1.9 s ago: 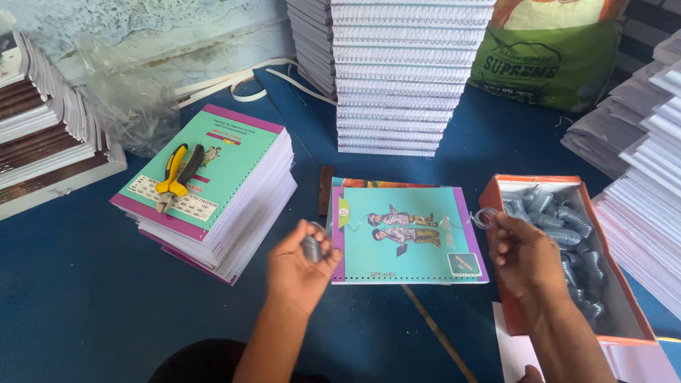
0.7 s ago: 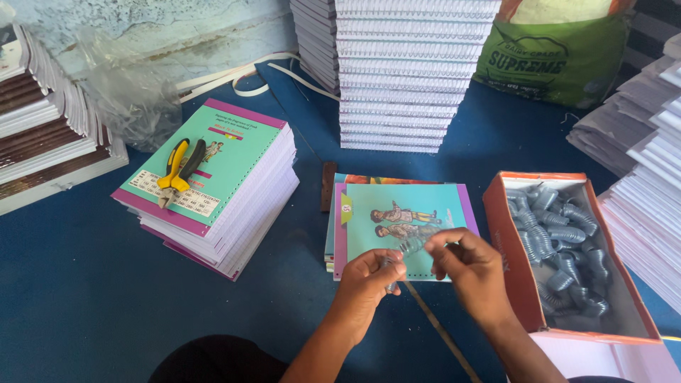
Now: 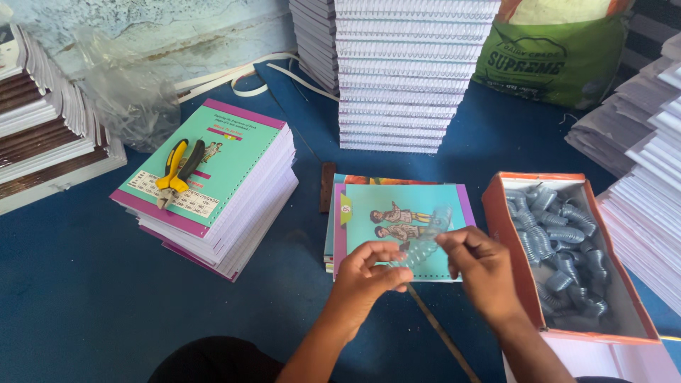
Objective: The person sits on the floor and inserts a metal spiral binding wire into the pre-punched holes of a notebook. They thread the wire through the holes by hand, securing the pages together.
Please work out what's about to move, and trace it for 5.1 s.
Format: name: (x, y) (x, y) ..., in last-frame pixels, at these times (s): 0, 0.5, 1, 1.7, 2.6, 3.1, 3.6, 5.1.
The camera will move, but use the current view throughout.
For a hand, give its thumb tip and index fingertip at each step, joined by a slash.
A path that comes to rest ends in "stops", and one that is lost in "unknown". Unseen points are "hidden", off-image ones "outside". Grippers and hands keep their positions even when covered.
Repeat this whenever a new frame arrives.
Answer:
silver spiral binding coil: (419, 247) (435, 253) (425, 251) (380, 210) (407, 254) (408, 242) (420, 244) (416, 245)
left hand: (405, 271)/(401, 251) (391, 272)/(394, 266) (361, 274)/(382, 251) (255, 234)/(242, 219) (401, 272)/(406, 267) (413, 278)/(405, 252) (411, 267)/(400, 259) (385, 254)/(386, 250)
right hand: (444, 240)/(438, 246) (489, 218)/(479, 226) (489, 219)/(480, 224) (527, 207)/(521, 212) (417, 260)/(412, 250) (415, 259)/(416, 249) (426, 254)/(423, 260) (454, 242)/(454, 251)

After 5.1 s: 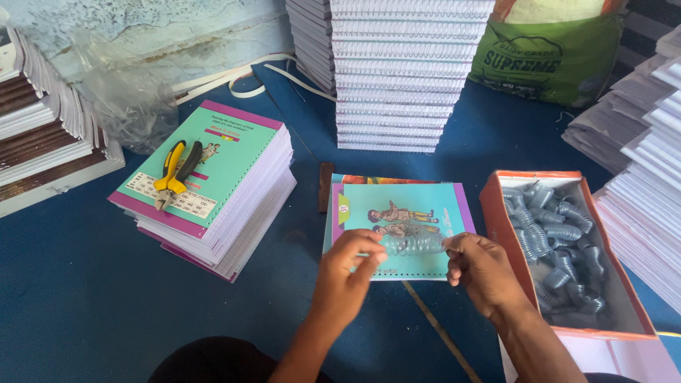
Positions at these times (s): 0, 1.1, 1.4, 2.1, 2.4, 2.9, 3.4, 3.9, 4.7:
silver spiral binding coil: (413, 245) (353, 221) (353, 220) (402, 251) (379, 270) (368, 256) (342, 271) (303, 318) (289, 307)
left hand: (382, 254)/(384, 250) (151, 234)/(152, 233) (145, 237)/(147, 235) (364, 258)/(374, 250) (359, 241)/(373, 256) (350, 275)/(355, 256) (323, 285)/(333, 261) (335, 284)/(341, 273) (313, 283)/(320, 273)
right hand: (451, 242)/(451, 250) (525, 216)/(535, 230) (533, 213)/(537, 222) (429, 253)/(424, 260) (394, 276)/(391, 276) (378, 282)/(372, 279) (365, 269)/(362, 272) (340, 290)/(337, 278) (337, 315)/(332, 309)

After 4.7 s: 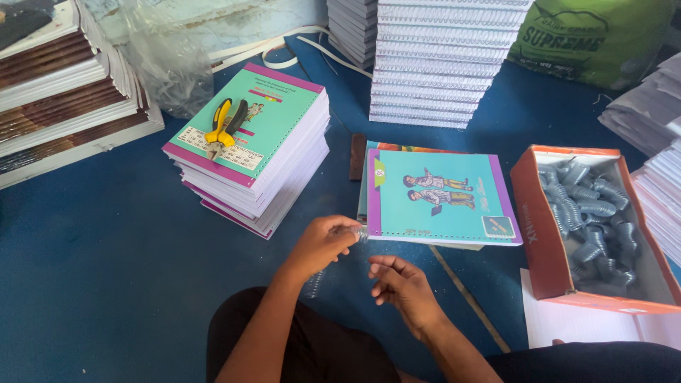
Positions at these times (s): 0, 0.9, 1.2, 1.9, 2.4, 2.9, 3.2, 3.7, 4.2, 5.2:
silver spiral binding coil: (332, 257) (331, 265) (329, 268) (340, 265) (337, 264) (338, 264) (343, 267) (339, 256) (336, 247) (337, 242)
left hand: (356, 235)/(360, 229) (362, 236)/(360, 242) (362, 235)/(362, 240) (364, 229)/(368, 243) (364, 229)/(368, 243) (363, 227)/(366, 242) (363, 226)/(366, 239) (360, 240)/(355, 237) (359, 252)/(352, 234) (355, 248)/(355, 235)
right hand: (377, 267)/(371, 263) (378, 242)/(367, 251) (372, 240)/(361, 248) (369, 239)/(362, 250) (371, 238)/(363, 250) (373, 235)/(363, 249) (370, 234)/(362, 248) (373, 229)/(363, 243) (370, 233)/(366, 236) (379, 240)/(374, 250)

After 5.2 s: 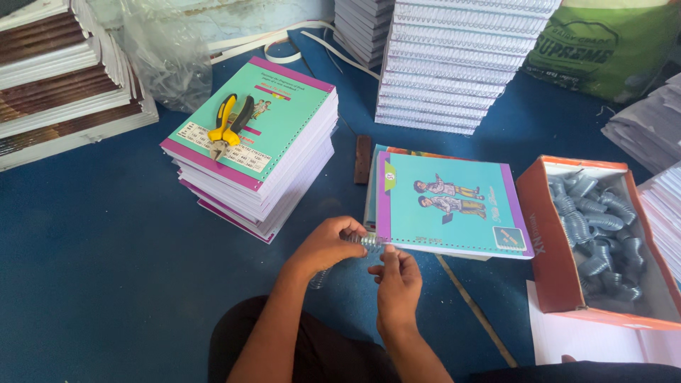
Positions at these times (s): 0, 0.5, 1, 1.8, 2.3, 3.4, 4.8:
left hand: (366, 252)/(366, 239) (365, 238)/(360, 247) (367, 248)/(368, 237) (372, 246)/(361, 240) (366, 232)/(357, 244) stops
right hand: (390, 245)/(384, 254) (388, 238)/(378, 249) (388, 240)/(372, 241) (383, 238)/(380, 243) (379, 238)/(372, 249) (394, 235)/(381, 242) (390, 240)/(387, 237)

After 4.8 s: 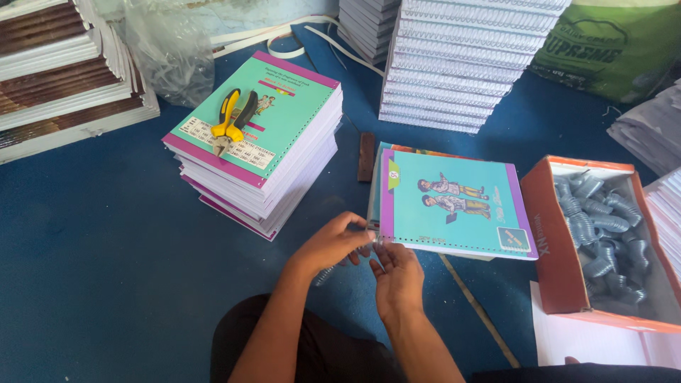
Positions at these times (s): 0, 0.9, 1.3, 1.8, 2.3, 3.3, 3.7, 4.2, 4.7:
silver spiral binding coil: (349, 256) (352, 252) (353, 253) (360, 246) stops
left hand: (371, 236)/(364, 231) (374, 242)/(369, 239) (377, 235)/(367, 250) (379, 247)/(373, 247) (378, 253)/(372, 229) (377, 250)/(372, 232) (381, 245)/(374, 246) (380, 252)/(378, 237) (377, 254)/(372, 231)
right hand: (394, 240)/(390, 237) (401, 241)/(396, 244) (403, 238)/(391, 237) (400, 236)/(387, 243) (403, 235)/(392, 238) (407, 238)/(399, 242) (407, 231)/(393, 245) stops

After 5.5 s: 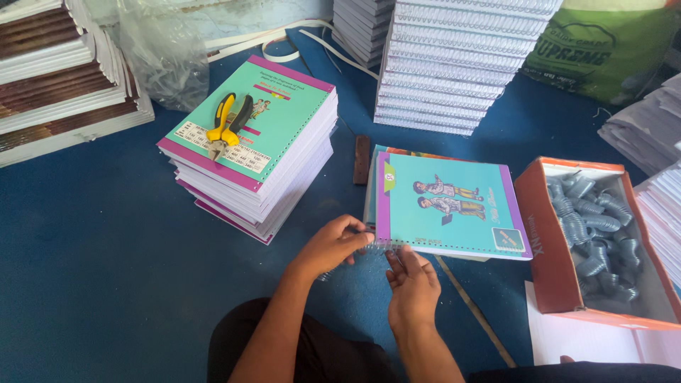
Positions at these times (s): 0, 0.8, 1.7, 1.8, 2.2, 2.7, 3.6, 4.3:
left hand: (373, 236)/(366, 232) (378, 246)/(370, 238) (380, 256)/(370, 228) (378, 252)/(369, 230) (376, 241)/(366, 237) (376, 257)/(368, 235) (376, 249)/(369, 237) (378, 235)/(371, 236)
right hand: (409, 249)/(407, 252) (412, 240)/(397, 239) (398, 239)/(395, 244) (399, 239)/(393, 247) (416, 250)/(414, 251) (416, 234)/(402, 249) (416, 234)/(400, 248) (406, 240)/(406, 233)

